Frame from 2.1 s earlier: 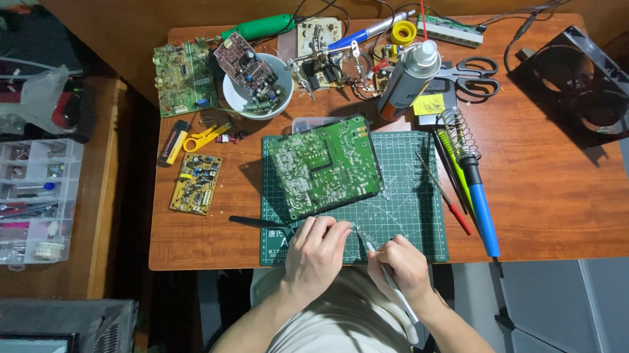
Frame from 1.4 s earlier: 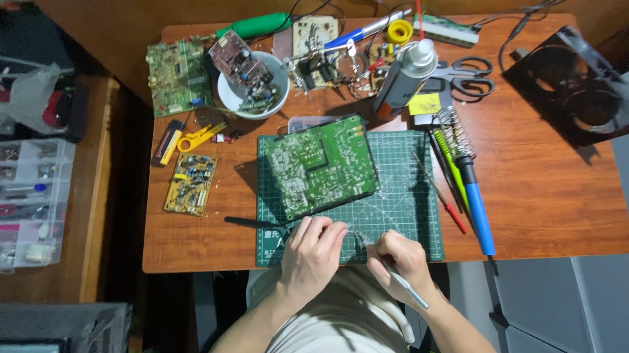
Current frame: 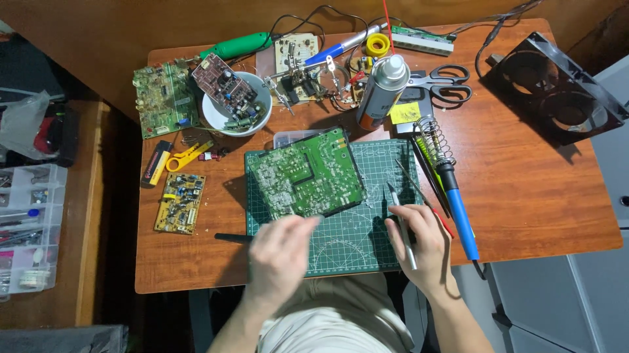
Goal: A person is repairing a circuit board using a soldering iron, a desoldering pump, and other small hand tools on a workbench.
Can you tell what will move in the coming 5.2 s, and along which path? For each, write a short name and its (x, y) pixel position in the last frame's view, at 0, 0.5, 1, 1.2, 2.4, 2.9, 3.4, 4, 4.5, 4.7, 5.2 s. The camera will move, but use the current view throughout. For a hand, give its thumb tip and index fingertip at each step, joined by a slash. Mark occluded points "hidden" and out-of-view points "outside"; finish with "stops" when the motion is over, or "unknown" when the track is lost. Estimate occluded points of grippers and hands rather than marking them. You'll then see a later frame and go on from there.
silver craft knife: (403, 227) (396, 219) (358, 174) stops
thin black brush: (429, 179) (429, 179) (429, 179) (429, 179) (429, 179) (429, 179) (429, 179) (429, 179) (416, 160) (415, 159) (398, 166)
lime green brush: (432, 172) (432, 172) (432, 172) (432, 172) (440, 185) (448, 189) stops
blue soldering iron with coil guard: (453, 193) (453, 193) (453, 193) (453, 193) (453, 193) (453, 193) (453, 193) (453, 193) (466, 185) stops
left hand: (309, 228)/(314, 219) (249, 202)/(253, 188) (276, 224)/(272, 214) (278, 203)/(279, 198) (281, 221)/(270, 205) (281, 216)/(276, 202) (330, 208)/(321, 159) (327, 206)/(334, 161) (301, 181)/(296, 149) (295, 182)/(294, 156) (326, 188)/(328, 162)
right hand: (388, 220)/(391, 209) (386, 221)/(388, 205) (399, 218)/(381, 210) (379, 219)/(382, 207) (411, 200)/(427, 172) (383, 206)/(389, 183) (340, 215)/(337, 207) (368, 216)/(372, 199) (426, 173)/(423, 163) (421, 174)/(423, 169) (350, 195)/(351, 194)

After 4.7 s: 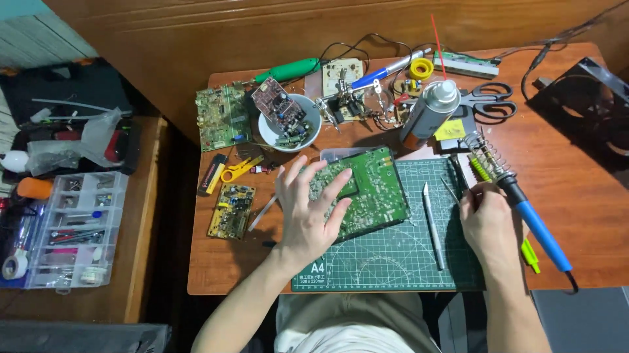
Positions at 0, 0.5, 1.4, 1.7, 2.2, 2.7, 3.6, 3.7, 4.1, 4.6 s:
thin black brush: (462, 180) (447, 187) (404, 206) (417, 215) (400, 226) (407, 230) (403, 232) (394, 232) stops
left hand: (348, 199)/(350, 174) (379, 205)/(384, 181) (359, 202)/(353, 199) (363, 215)/(344, 214) (340, 197)/(336, 184) (351, 178)/(338, 160) (358, 184)/(343, 161) (358, 183)/(343, 160) (352, 176)/(346, 158) (352, 177)/(346, 162)
right hand: (468, 196)/(470, 191) (402, 213)/(402, 212) (406, 211)/(389, 203) (417, 212)/(404, 210) (386, 221)/(376, 219) (396, 237)/(387, 230) (387, 226)/(383, 228) (379, 226)/(372, 225) (379, 229)/(373, 232) (377, 229)/(370, 232)

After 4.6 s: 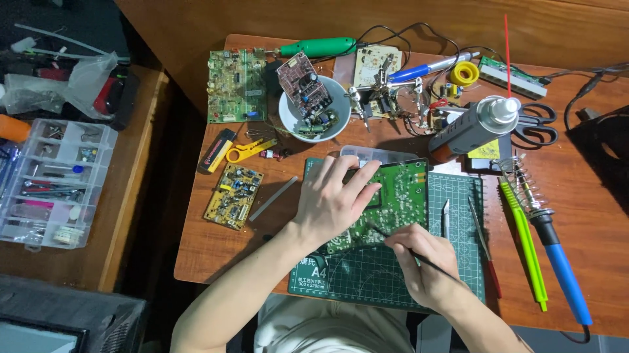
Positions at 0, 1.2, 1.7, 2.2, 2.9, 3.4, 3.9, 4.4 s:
thin black brush: (425, 260) (423, 266) (429, 259) (428, 251) (416, 256) (418, 261) (417, 261) (405, 260)
left hand: (378, 182)/(375, 164) (379, 183)/(376, 165) (378, 182)/(374, 165) (377, 178)/(372, 165) (348, 176)/(373, 161) (348, 175)/(374, 163) (349, 172)/(372, 161) (357, 168)/(368, 156)
right hand: (399, 245)/(388, 245) (405, 246)/(391, 247) (407, 245)/(396, 246) (408, 242)/(397, 251) (396, 245)/(384, 246) (392, 246)/(379, 248) (397, 250)/(384, 249) (385, 245)/(370, 241)

